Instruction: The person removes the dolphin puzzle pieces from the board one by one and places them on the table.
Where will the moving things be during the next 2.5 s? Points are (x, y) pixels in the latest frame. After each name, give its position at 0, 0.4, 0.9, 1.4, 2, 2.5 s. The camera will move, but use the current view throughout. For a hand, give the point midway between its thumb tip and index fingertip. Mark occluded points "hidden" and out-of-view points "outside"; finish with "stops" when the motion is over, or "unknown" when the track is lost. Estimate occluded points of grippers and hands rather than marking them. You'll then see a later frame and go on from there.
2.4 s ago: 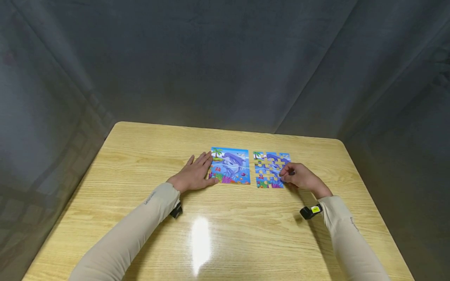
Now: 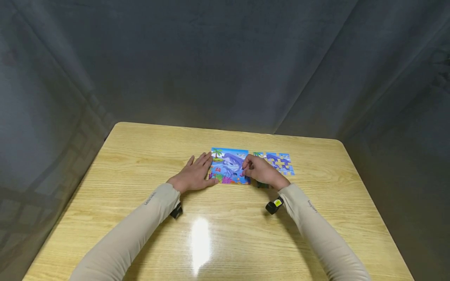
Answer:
blue corner puzzle piece with red fish: (243, 178) (243, 175) (255, 174) (272, 173) (288, 177) (295, 183)
right hand: (246, 171) (250, 168) (263, 168) (281, 169) (298, 174) (304, 179)

